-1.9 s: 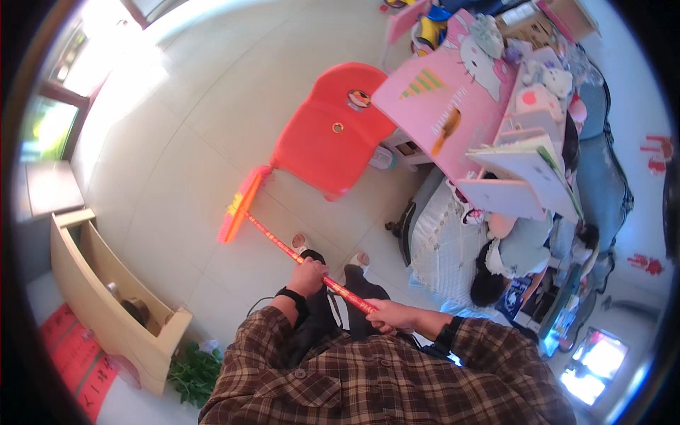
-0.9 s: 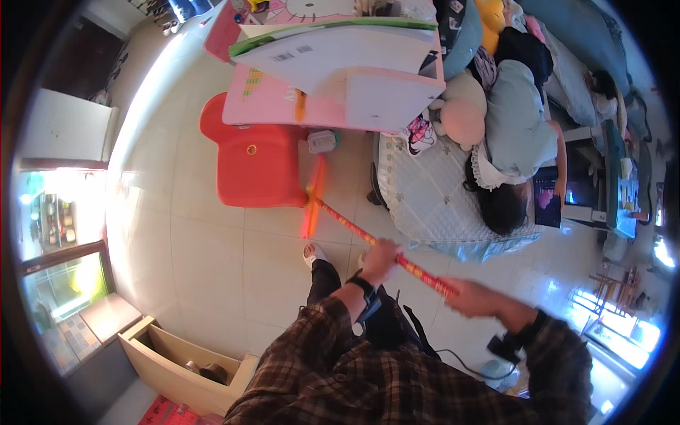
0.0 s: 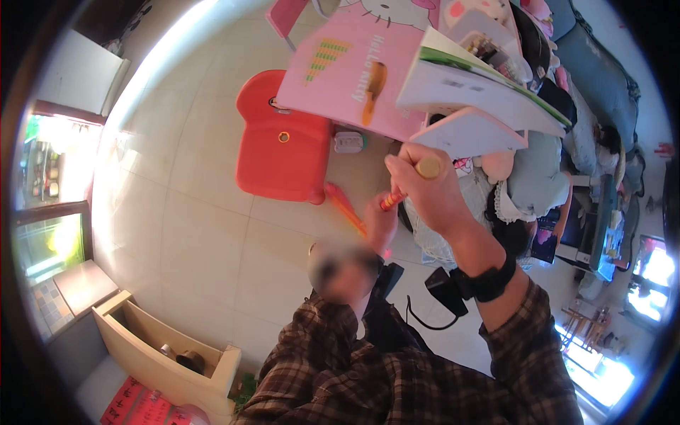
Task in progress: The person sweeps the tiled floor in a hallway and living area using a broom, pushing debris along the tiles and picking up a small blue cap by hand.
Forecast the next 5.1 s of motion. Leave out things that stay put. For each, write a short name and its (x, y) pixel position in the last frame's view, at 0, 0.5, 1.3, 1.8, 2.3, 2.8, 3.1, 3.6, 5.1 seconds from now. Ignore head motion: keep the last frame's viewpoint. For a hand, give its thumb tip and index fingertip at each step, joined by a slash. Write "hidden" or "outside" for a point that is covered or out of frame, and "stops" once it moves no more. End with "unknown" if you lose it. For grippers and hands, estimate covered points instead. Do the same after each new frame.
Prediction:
red-handled broom with pink and yellow bristles: (387, 203) (322, 180) (314, 176) (359, 215) (362, 244) (353, 229) (371, 217) stops
left hand: (394, 196)/(398, 195) (368, 172)/(373, 168) (369, 166)/(374, 165) (415, 217)/(422, 215) (411, 235)/(416, 235) (396, 223)/(401, 222) (427, 222)/(431, 220) (433, 211)/(423, 204) (415, 246)/(410, 242)
right hand: (390, 162)/(403, 182) (387, 144)/(391, 162) (359, 130)/(372, 156) (442, 182)/(447, 206) (425, 198)/(435, 219) (411, 198)/(416, 214) (498, 206)/(496, 225) (491, 153)/(489, 171) (408, 335)/(424, 340)

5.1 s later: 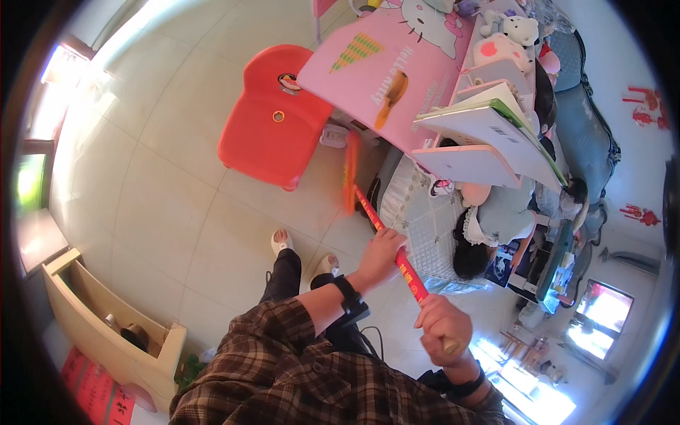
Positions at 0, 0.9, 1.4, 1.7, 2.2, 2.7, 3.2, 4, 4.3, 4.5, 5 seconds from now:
red-handled broom with pink and yellow bristles: (376, 221) (373, 277) (310, 315) (298, 316) (246, 287) (258, 297) (219, 296) (224, 291) (176, 300) (201, 290) (207, 299)
left hand: (405, 253)/(402, 248) (401, 285)/(391, 286) (326, 304)/(322, 305) (334, 304)/(329, 305) (292, 297)/(288, 297) (323, 322)/(319, 321) (268, 304)/(265, 301) (284, 303)/(280, 299) (214, 296)/(212, 297) (254, 284)/(252, 284) (261, 287)/(257, 285)
right hand: (419, 333)/(433, 338) (423, 366)/(439, 360) (366, 380)/(374, 374) (385, 404)/(390, 398) (321, 381)/(320, 379) (372, 396)/(370, 366) (298, 364)/(284, 335) (307, 358)/(291, 332) (223, 334)/(220, 325) (268, 325)/(262, 315) (270, 328)/(264, 317)

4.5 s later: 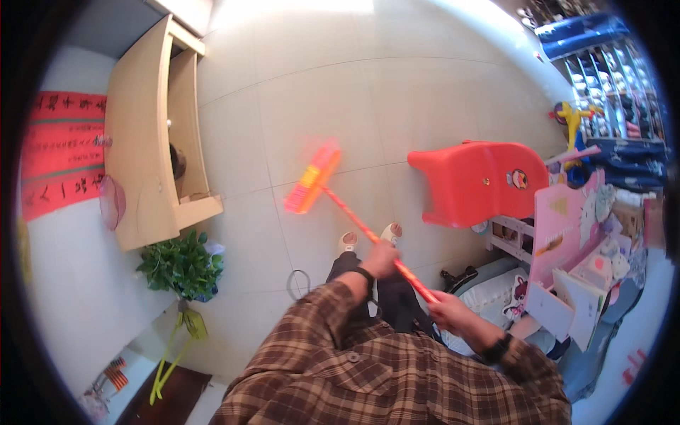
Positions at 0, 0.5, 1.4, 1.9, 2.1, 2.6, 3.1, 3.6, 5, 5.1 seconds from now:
red-handled broom with pink and yellow bristles: (361, 226) (352, 235) (327, 222) (269, 305) (267, 303) (267, 205) (241, 274) (241, 183) (257, 195) (255, 203)
left hand: (396, 264)/(395, 262) (397, 270)/(396, 266) (374, 238)/(375, 236) (308, 302)/(302, 304) (304, 294)/(300, 296) (309, 215)/(311, 217) (283, 266)/(282, 268) (281, 188)/(283, 188) (297, 203)/(297, 202) (297, 210)/(296, 209)
right hand: (429, 309)/(421, 297) (430, 312)/(421, 300) (397, 293)/(390, 278) (308, 331)/(311, 329) (305, 318)/(306, 316) (315, 274)/(311, 265) (283, 295)/(284, 294) (268, 239)/(268, 236) (289, 256)/(285, 242) (291, 261)/(287, 247)

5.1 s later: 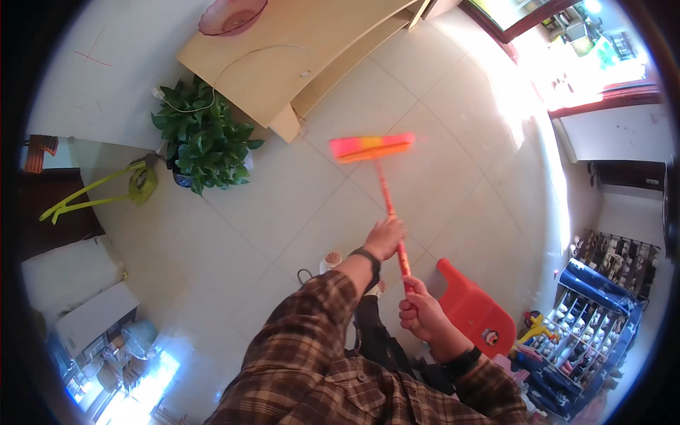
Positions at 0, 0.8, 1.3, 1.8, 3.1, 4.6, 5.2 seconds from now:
red-handled broom with pink and yellow bristles: (389, 206) (394, 263) (273, 285) (359, 264) (464, 186) (451, 91) (447, 105)
left hand: (398, 240)/(397, 238) (417, 300)/(417, 300) (311, 302)/(307, 301) (399, 291)/(400, 290) (462, 219)/(464, 219) (453, 137)/(446, 130) (455, 150)/(447, 148)
right hand: (407, 293)/(406, 277) (438, 357)/(437, 349) (327, 333)/(322, 333) (425, 344)/(426, 337) (496, 264)/(500, 257) (499, 131)/(510, 135) (514, 121)/(518, 130)

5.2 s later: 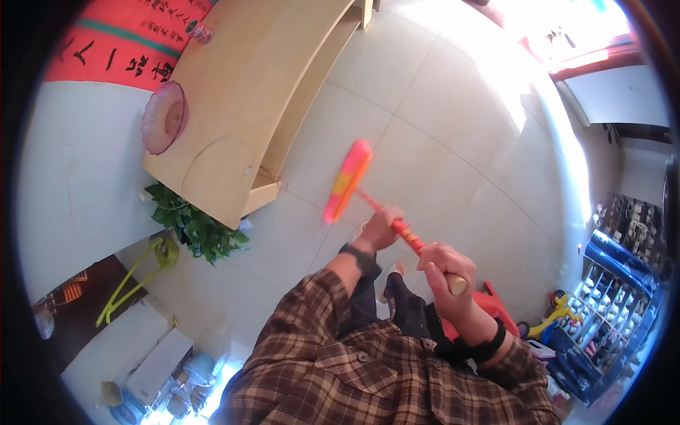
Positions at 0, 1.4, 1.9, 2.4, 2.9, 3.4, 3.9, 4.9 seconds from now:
red-handled broom with pink and yellow bristles: (375, 205) (419, 190) (399, 231) (474, 262) (393, 296) (497, 303) (409, 303) (446, 277)
left hand: (407, 225)/(398, 225) (435, 224)/(432, 220) (404, 256)/(409, 251) (461, 288)/(466, 286) (379, 299)/(381, 297) (478, 323)/(484, 322) (392, 309)/(394, 309) (412, 284)/(412, 281)
right hand: (427, 265)/(432, 273) (458, 288)/(467, 292) (441, 320)/(447, 318) (492, 349)/(495, 353) (425, 355)/(430, 352) (494, 380)/(496, 383) (449, 366)/(451, 365) (463, 351)/(467, 350)

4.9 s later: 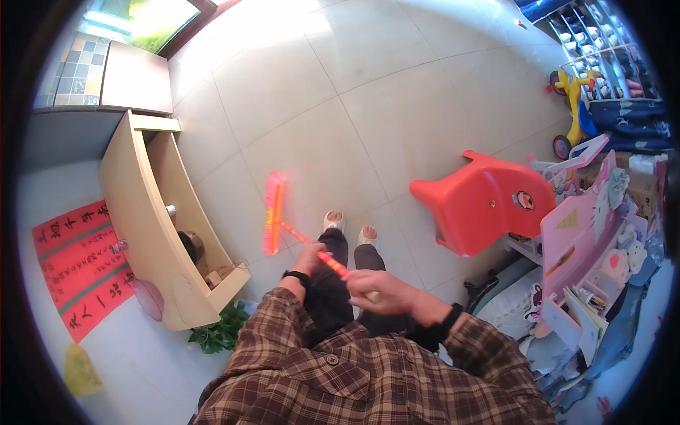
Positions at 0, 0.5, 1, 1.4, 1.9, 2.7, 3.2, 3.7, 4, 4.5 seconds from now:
red-handled broom with pink and yellow bristles: (303, 238) (398, 191) (298, 196) (357, 191) (373, 220) (367, 222) (385, 200) (382, 223) (416, 183) (393, 183)
left hand: (328, 256)/(323, 255) (427, 234)/(429, 231) (320, 234)/(323, 232) (378, 232)/(384, 229) (388, 261)/(388, 258) (371, 268)/(374, 266) (383, 254)/(389, 253) (376, 284)/(386, 280) (411, 228)/(421, 220) (387, 230)/(395, 226)
right hand: (355, 302)/(363, 296) (421, 317)/(431, 319) (299, 315)/(307, 311) (378, 310)/(390, 316) (447, 320)/(441, 326) (385, 342)/(392, 323) (387, 318)/(389, 311) (380, 344)/(377, 338) (397, 288)/(398, 280) (384, 286)/(381, 276)

